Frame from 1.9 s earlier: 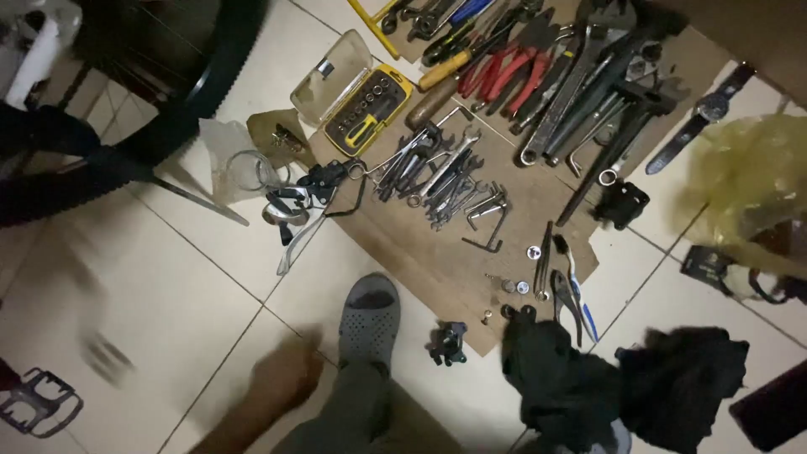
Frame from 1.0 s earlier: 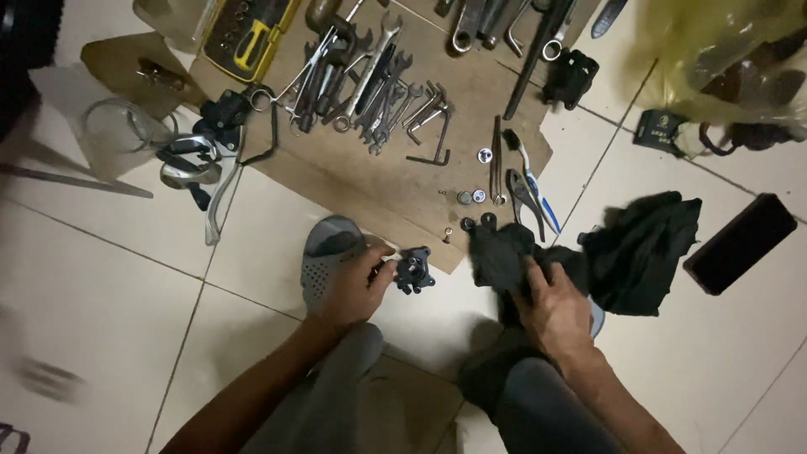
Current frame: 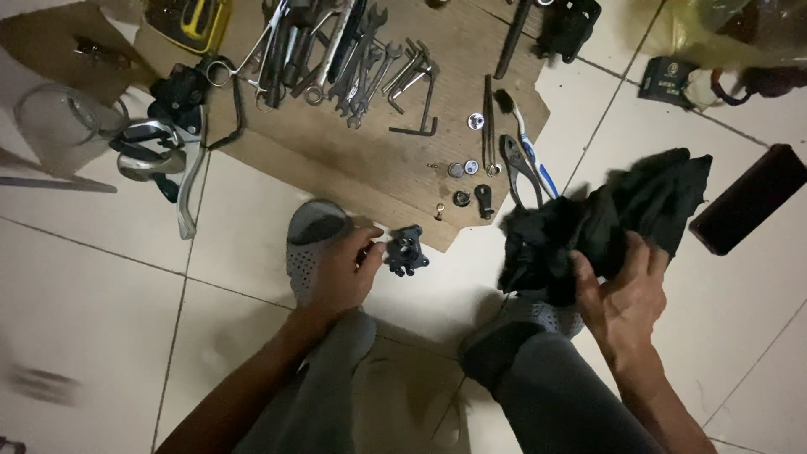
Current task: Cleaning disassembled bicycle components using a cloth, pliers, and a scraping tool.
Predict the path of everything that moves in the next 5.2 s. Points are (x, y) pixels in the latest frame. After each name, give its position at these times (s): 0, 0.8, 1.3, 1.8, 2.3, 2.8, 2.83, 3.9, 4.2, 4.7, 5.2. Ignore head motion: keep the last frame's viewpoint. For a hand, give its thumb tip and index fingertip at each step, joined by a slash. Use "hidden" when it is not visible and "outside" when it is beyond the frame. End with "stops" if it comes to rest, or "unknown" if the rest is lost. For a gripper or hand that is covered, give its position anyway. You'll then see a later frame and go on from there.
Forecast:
blue and white toothbrush: (526, 144) (526, 144) (526, 144) (526, 144) (526, 144) (526, 144) (526, 144) (526, 144) (531, 143) (537, 136) (502, 204)
small round metal part: (493, 169) (493, 169) (493, 169) (494, 170) (502, 202) (470, 263) (468, 268) (450, 225) (449, 229) (450, 184) (457, 154)
dark cloth rag: (561, 242) (562, 228) (568, 223) (572, 224) (572, 224) (572, 224) (572, 224) (657, 214) (644, 214) stops
dark cloth rag: (658, 202) (658, 202) (658, 202) (658, 202) (658, 202) (658, 202) (658, 202) (720, 219) (709, 222) stops
left hand: (383, 246)/(383, 234) (384, 244)/(384, 233) (385, 244)/(384, 233) (384, 244)/(384, 233) (405, 227)/(401, 220) (466, 267)/(466, 264) (467, 268)/(472, 270) (449, 221)/(442, 217) (446, 221)/(441, 219) (444, 192)/(445, 172) (453, 166)/(464, 164)
right hand: (573, 259)/(623, 235) (518, 257)/(524, 249) (520, 212)/(520, 203) (496, 177)/(498, 161) (506, 215)/(508, 196) (476, 280)/(475, 263) (477, 283)/(473, 263) (536, 229)/(547, 208) (545, 185)/(552, 178) (545, 170)/(549, 159) (516, 257)/(515, 221)

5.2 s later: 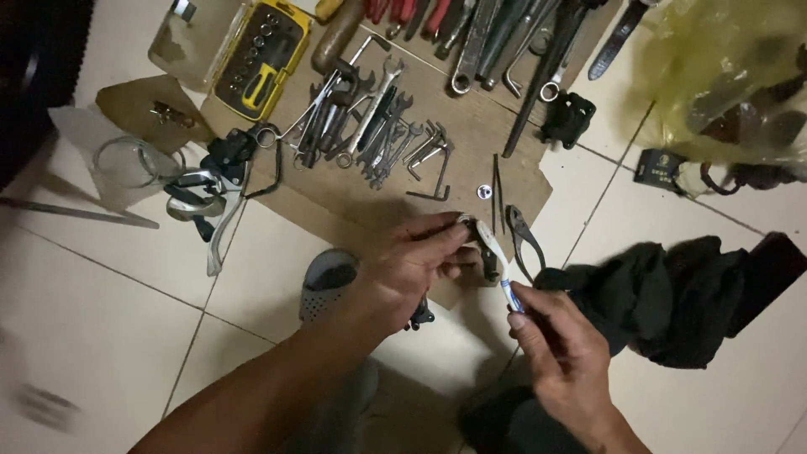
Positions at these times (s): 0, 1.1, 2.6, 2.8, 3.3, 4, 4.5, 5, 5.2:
blue and white toothbrush: (503, 271) (513, 267) (562, 243) (549, 256) (566, 250) (572, 251) (552, 246) (558, 247) (566, 247)
small round metal part: (465, 223) (477, 229) (503, 202) (515, 199) (522, 205) (515, 210) (518, 226) stops
left hand: (462, 234)/(471, 232) (477, 239)/(489, 223) (494, 206)/(502, 191) (508, 197)/(503, 180) (519, 207)/(508, 180) (513, 215)/(517, 194) (518, 238)/(504, 202) stops
right hand: (515, 320)/(515, 287) (522, 320)/(523, 290) (563, 275)/(559, 270) (551, 286)/(549, 277) (560, 281)/(556, 281) (571, 280)/(567, 272) (562, 270)/(558, 258) (565, 263)/(563, 256) (575, 264)/(572, 259)

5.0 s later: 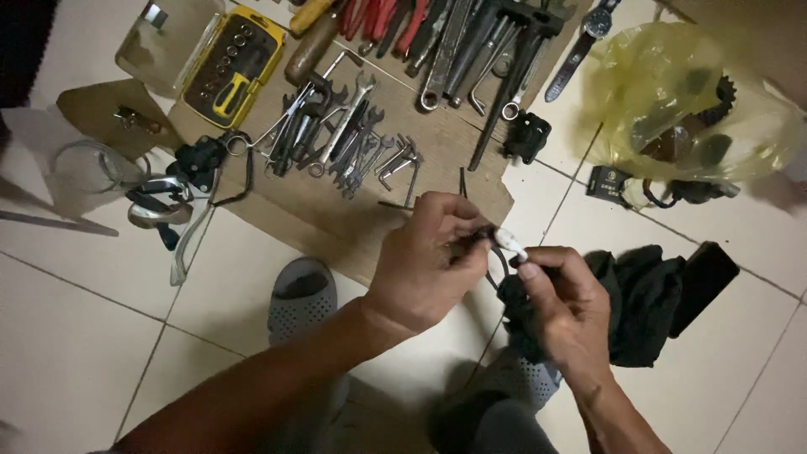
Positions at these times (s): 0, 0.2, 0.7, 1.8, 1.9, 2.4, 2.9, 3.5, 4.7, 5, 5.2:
blue and white toothbrush: (518, 253) (526, 254) (547, 255) (516, 259) (524, 260) (530, 260) (539, 262) (541, 264) (530, 267) (529, 270) (520, 271)
small round metal part: (485, 236) (483, 235) (481, 229) (483, 246) (486, 250) (491, 251) (481, 244) (487, 249) (489, 256) stops
left hand: (485, 249)/(471, 215) (483, 247)/(468, 216) (483, 242)/(479, 213) (484, 258)/(474, 214) (485, 260)/(480, 218) (493, 268)/(480, 225) (482, 254)/(487, 229) (487, 262)/(483, 221) (492, 267)/(494, 232) (491, 274)/(482, 227) (484, 274)/(483, 229)
right hand: (526, 269)/(524, 263) (535, 270)/(532, 265) (548, 274)/(547, 265) (536, 271)/(528, 260) (539, 272)/(530, 261) (542, 273)/(537, 267) (552, 274)/(545, 261) (554, 274)/(545, 262) (540, 279)/(533, 272) (541, 280)/(538, 273) (535, 280)/(531, 274)

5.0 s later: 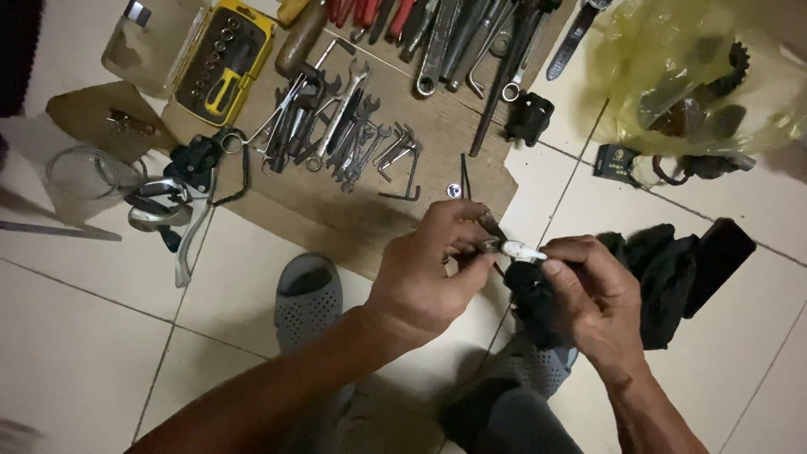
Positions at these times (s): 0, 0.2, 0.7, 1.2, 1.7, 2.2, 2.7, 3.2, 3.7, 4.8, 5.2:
blue and white toothbrush: (532, 255) (523, 256) (525, 253) (524, 254) (524, 252) (534, 240) (523, 254) (526, 266) (530, 265) (504, 219) (521, 242)
small round metal part: (489, 246) (486, 243) (486, 243) (481, 243) (484, 240) (482, 240) (487, 244) (485, 240) (489, 244) (481, 271) (487, 277)
dark cloth rag: (540, 303) (540, 303) (540, 303) (540, 303) (540, 303) (540, 303) (540, 303) (540, 303) (540, 303) (540, 303) (646, 298)
left hand: (493, 261)/(481, 212) (485, 261)/(482, 215) (487, 260)/(487, 218) (481, 249)/(489, 224) (483, 252)/(481, 216) (483, 246)/(484, 227) (478, 254)/(489, 230) (479, 252)/(491, 226) (478, 243)/(492, 250) (468, 277)/(486, 272) (474, 283)/(492, 277)
right hand: (545, 264)/(541, 257) (539, 265)/(534, 258) (543, 262)/(540, 257) (545, 264)/(537, 253) (542, 259)/(534, 247) (548, 259)/(541, 248) (535, 276)/(530, 270) (541, 280)/(537, 272) (541, 280)/(538, 270) (520, 242)/(525, 233) (631, 303)/(629, 303)

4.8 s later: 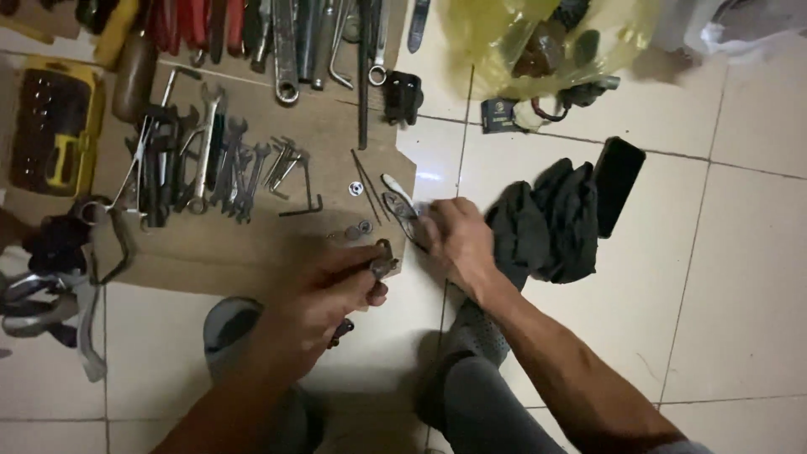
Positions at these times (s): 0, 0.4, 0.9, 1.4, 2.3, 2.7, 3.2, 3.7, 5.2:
blue and white toothbrush: (409, 202) (431, 219) (431, 219) (431, 219) (431, 219) hidden hidden hidden hidden
small round metal part: (382, 266) (391, 269) (400, 285) (416, 294) outside hidden hidden hidden hidden
dark cloth rag: (507, 240) (503, 249) (505, 263) (510, 268) outside hidden hidden hidden hidden
left hand: (369, 276)/(388, 265) (379, 280)/(396, 268) (397, 289)/(404, 270) (413, 303)/(415, 263) outside unknown
right hand: (429, 219)/(433, 209) (544, 245)/(546, 244) (530, 293)/(554, 310) (563, 276)/(561, 280) outside unknown

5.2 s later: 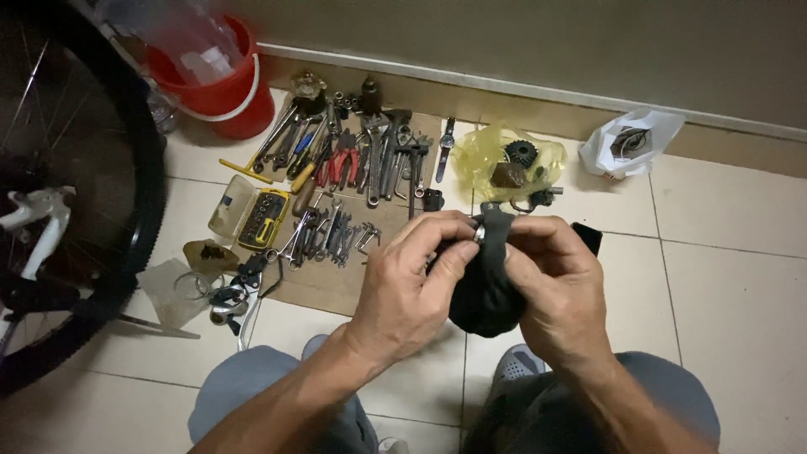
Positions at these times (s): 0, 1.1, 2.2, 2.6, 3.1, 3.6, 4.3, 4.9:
small round metal part: (479, 233) hidden (476, 242) (476, 245) (476, 248) (477, 252) (465, 243) (462, 237)
dark cloth rag: (487, 280) (489, 269) (477, 273) (485, 262) (485, 270) (469, 282) (472, 285) (472, 289)
left hand: (465, 247)/(472, 236) (477, 261)/(480, 249) (468, 251)/(470, 237) (473, 258)/(479, 247) (476, 257)/(479, 249) (472, 261)/(471, 248) (458, 258)/(459, 251) (454, 254)/(454, 238)
right hand: (501, 249)/(503, 232) (502, 253)/(514, 250) (493, 249)/(497, 231) (492, 255)/(497, 248) (494, 259)/(502, 248) (493, 254)/(492, 242) (509, 254)/(494, 244) (513, 253)/(499, 253)

